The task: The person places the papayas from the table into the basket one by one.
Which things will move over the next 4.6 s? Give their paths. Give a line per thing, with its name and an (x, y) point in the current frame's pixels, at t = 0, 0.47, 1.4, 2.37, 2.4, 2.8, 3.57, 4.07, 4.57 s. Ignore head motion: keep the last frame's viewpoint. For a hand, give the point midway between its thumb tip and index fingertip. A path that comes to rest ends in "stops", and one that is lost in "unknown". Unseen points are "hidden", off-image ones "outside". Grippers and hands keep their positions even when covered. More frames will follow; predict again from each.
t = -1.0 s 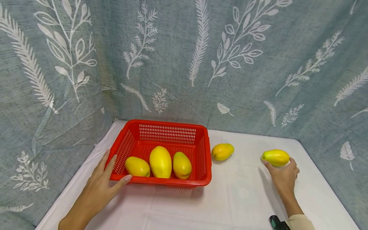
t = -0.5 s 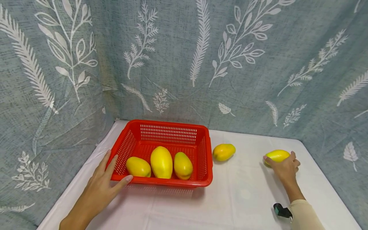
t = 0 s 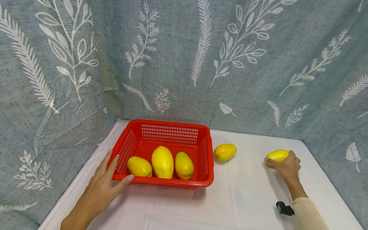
yellow papaya with a green tinge: (278, 157) (278, 158) (260, 145) (224, 145) (222, 146) (203, 152) (188, 161) (180, 160) (174, 160)
right hand: (270, 154) (270, 155) (251, 142) (215, 143) (214, 144) (195, 149) (179, 157) (170, 157) (165, 156)

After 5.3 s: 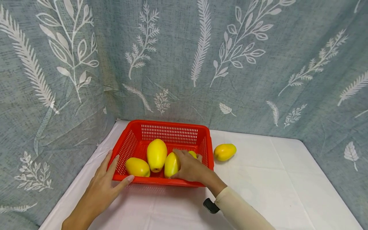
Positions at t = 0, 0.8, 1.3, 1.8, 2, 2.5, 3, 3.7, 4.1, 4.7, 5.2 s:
right hand: (164, 161) (164, 162) (168, 159) (182, 156) (193, 155) (225, 160) (231, 164) (226, 154) (217, 150) stops

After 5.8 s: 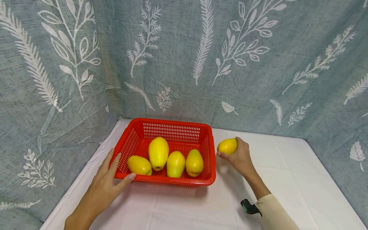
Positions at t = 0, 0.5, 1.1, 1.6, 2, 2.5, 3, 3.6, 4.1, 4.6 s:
orange-yellow papaya: (228, 146) (230, 144) (217, 144) (200, 141) (191, 143) (185, 146) (184, 146) stops
right hand: (219, 144) (222, 140) (208, 141) (192, 138) (184, 139) (178, 142) stops

